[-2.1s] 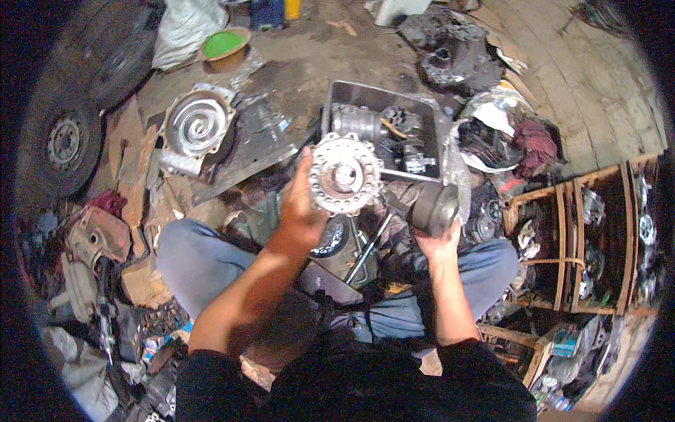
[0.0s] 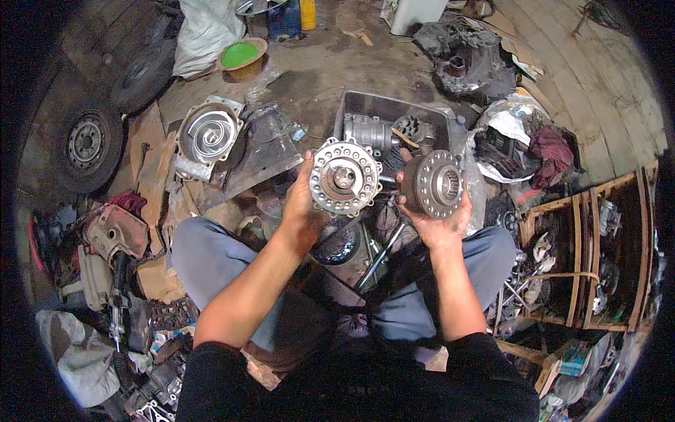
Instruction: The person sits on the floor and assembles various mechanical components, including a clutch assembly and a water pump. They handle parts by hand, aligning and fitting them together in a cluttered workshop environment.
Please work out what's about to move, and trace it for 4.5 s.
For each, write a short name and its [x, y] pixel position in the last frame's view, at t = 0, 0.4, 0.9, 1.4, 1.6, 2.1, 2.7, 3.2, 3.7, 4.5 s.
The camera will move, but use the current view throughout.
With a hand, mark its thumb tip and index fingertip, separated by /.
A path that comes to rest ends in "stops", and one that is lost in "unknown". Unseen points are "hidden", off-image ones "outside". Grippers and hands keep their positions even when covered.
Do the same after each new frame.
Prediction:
round metal housing with ball-bearing ring: [345, 177] [349, 173] [356, 185] [354, 193] [353, 191] [350, 181] [348, 176] [357, 177] [342, 168] [352, 183]
cylindrical metal scroll rotor: [433, 185] [422, 182] [419, 184] [386, 191] [379, 194] [382, 194] [370, 192] [377, 195] [403, 203] [410, 220]
left hand: [309, 153]/[341, 156] [315, 153]/[349, 150] [326, 161]/[347, 152] [344, 167]/[353, 152] [348, 168]/[355, 155] [360, 180]/[356, 155] [358, 175]/[354, 157] [360, 168]/[360, 156] [341, 149]/[336, 142] [326, 157]/[339, 155]
right hand: [468, 173]/[431, 150] [470, 176]/[428, 145] [432, 191]/[437, 147] [379, 213]/[400, 162] [376, 221]/[390, 172] [367, 221]/[402, 172] [359, 218]/[391, 172] [371, 222]/[389, 187] [393, 215]/[421, 182] [427, 210]/[405, 206]

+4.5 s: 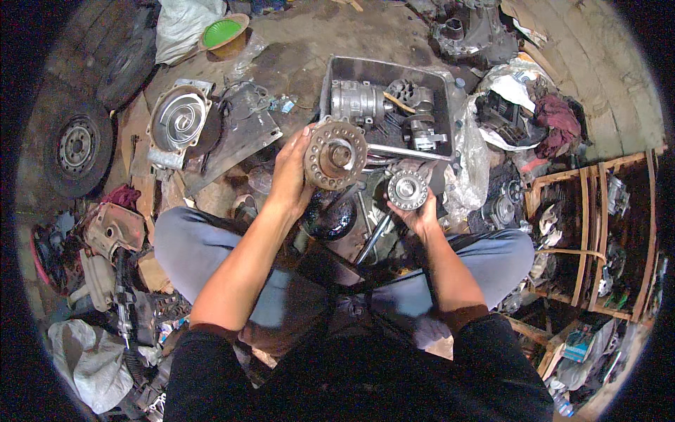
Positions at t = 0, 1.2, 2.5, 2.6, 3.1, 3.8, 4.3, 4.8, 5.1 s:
round metal housing with ball-bearing ring: [336, 155] [300, 184] [298, 183] [300, 182] [322, 173] [319, 177] [299, 187] [279, 205] [272, 212]
cylindrical metal scroll rotor: [407, 190] [382, 135] [383, 127] stops
left hand: [304, 129]/[320, 126] [265, 162]/[290, 156] [263, 163]/[288, 158] [267, 162]/[290, 157] [291, 148]/[314, 149] [297, 152]/[309, 156] [276, 163]/[289, 165] [254, 187]/[269, 185] [248, 193]/[261, 191]
right hand: [424, 179]/[401, 175] [399, 121]/[390, 129] [379, 129]/[401, 115] [378, 134]/[401, 120] [377, 134]/[376, 127] [417, 164]/[420, 163] [363, 207]/[364, 181] [355, 208]/[357, 193] [354, 210]/[369, 202]

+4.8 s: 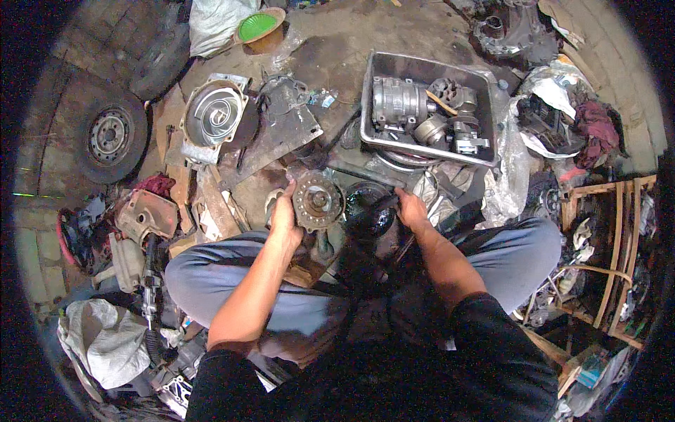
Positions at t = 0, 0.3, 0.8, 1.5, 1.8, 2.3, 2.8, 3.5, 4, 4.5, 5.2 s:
round metal housing with ball-bearing ring: [317, 202] [310, 208] [316, 200] [285, 234] [216, 205] [194, 180] [231, 152] [327, 149] [333, 154] [344, 157] [331, 151]
silver housing with spiral scroll: [216, 116] [216, 116] [216, 116] [216, 116] [220, 112] [245, 97] [457, 28] [473, 87] [474, 96] stops
plastic bottle of dark liquid: hidden hidden hidden hidden hidden hidden hidden hidden hidden [478, 145] [518, 152]
left hand: [293, 181]/[309, 180] [287, 187]/[300, 186] [289, 182]/[303, 180] [246, 203]/[268, 197] [166, 195]/[182, 182] [142, 180]/[157, 154] [184, 139]/[206, 122] [284, 114]/[304, 113] [301, 119]/[322, 121] [314, 118]/[325, 124] [289, 112]/[310, 112]
right hand: [394, 208]/[398, 192] [394, 210]/[409, 202] [420, 193]/[427, 192] [348, 150]/[353, 129] [241, 106]/[265, 87] [281, 94]/[278, 81] [479, 49]/[479, 36] [485, 101]/[485, 92] [504, 127]/[501, 132] [479, 138]/[489, 148] [517, 142]/[531, 155]

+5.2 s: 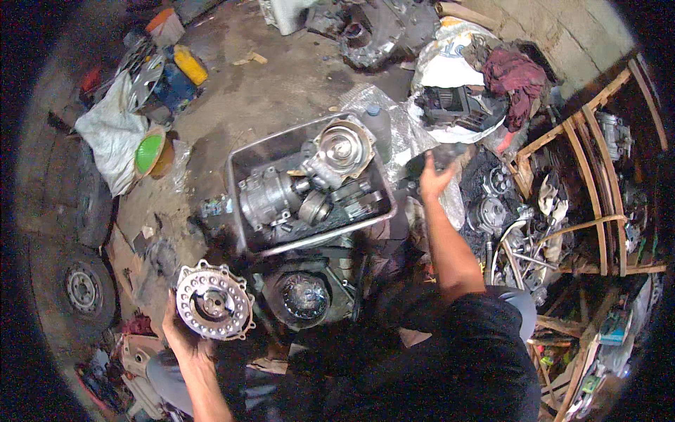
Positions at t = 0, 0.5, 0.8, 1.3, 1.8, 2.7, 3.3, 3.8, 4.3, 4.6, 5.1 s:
round metal housing with ball-bearing ring: [214, 302] [139, 308] [148, 302] [172, 277] [170, 278] [161, 289] [163, 285] [161, 289] [155, 293] stops
plastic bottle of dark liquid: [435, 161] [487, 69] [373, 84] [229, 296] [239, 353] [216, 330] [223, 324] [230, 321] [230, 309] [311, 229] [452, 207]
left hand: [165, 290]/[183, 276] [111, 316]/[114, 294] [121, 307]/[127, 291] [142, 282]/[159, 275] [140, 281]/[151, 275] [151, 298]/[136, 288] [142, 276]/[137, 273] [147, 275]/[145, 273] [166, 323]/[164, 314] [167, 309]/[167, 300] [278, 225]/[277, 215]
right hand: [428, 152]/[451, 155] [503, 26]/[521, 29] [381, 8]/[386, 10] [191, 283]/[204, 243] [188, 331]/[179, 292] [163, 295]/[153, 241] [170, 289]/[162, 232] [178, 284]/[169, 228] [169, 265]/[172, 195] [256, 120]/[280, 51] [471, 118]/[468, 77]

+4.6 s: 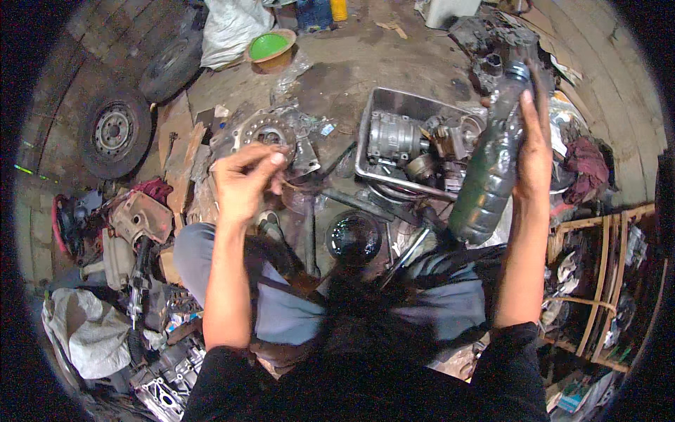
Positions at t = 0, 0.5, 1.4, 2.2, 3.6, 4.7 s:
plastic bottle of dark liquid: [493, 158] [541, 203] [484, 208] [397, 215] [354, 242] [337, 242]
left hand: [287, 159]/[289, 153] [398, 159]/[397, 152] [218, 86]/[232, 96] [262, 108]/[274, 100] [236, 104]/[272, 108] [220, 102]/[267, 109]
right hand: [527, 91]/[528, 67] [575, 157]/[577, 140] [514, 148]/[513, 104] [379, 128]/[370, 96] [307, 182]/[299, 166] [290, 170]/[280, 154]

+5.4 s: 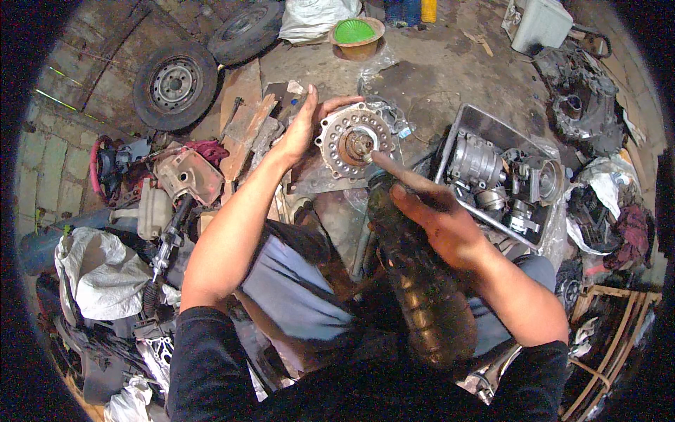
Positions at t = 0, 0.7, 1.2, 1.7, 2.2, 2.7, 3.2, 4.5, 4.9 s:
plastic bottle of dark liquid: [422, 272] [422, 274] [422, 267] [432, 268] [427, 281] [493, 198] [439, 257] [391, 211] [392, 214]
left hand: [309, 81]/[362, 102] [300, 79]/[361, 99] [301, 78]/[362, 99] [303, 78]/[362, 100] [309, 76]/[362, 99] [319, 81]/[363, 100] [335, 88]/[362, 100] [352, 103]/[354, 105] [329, 106]/[331, 106]
right hand: [393, 190]/[375, 160] [393, 191]/[369, 166] [393, 191]/[387, 159] [403, 193]/[393, 160] [395, 217]/[386, 190] [496, 176]/[520, 148] [432, 248]/[450, 236] [385, 214]/[392, 193] [404, 230]/[404, 215]

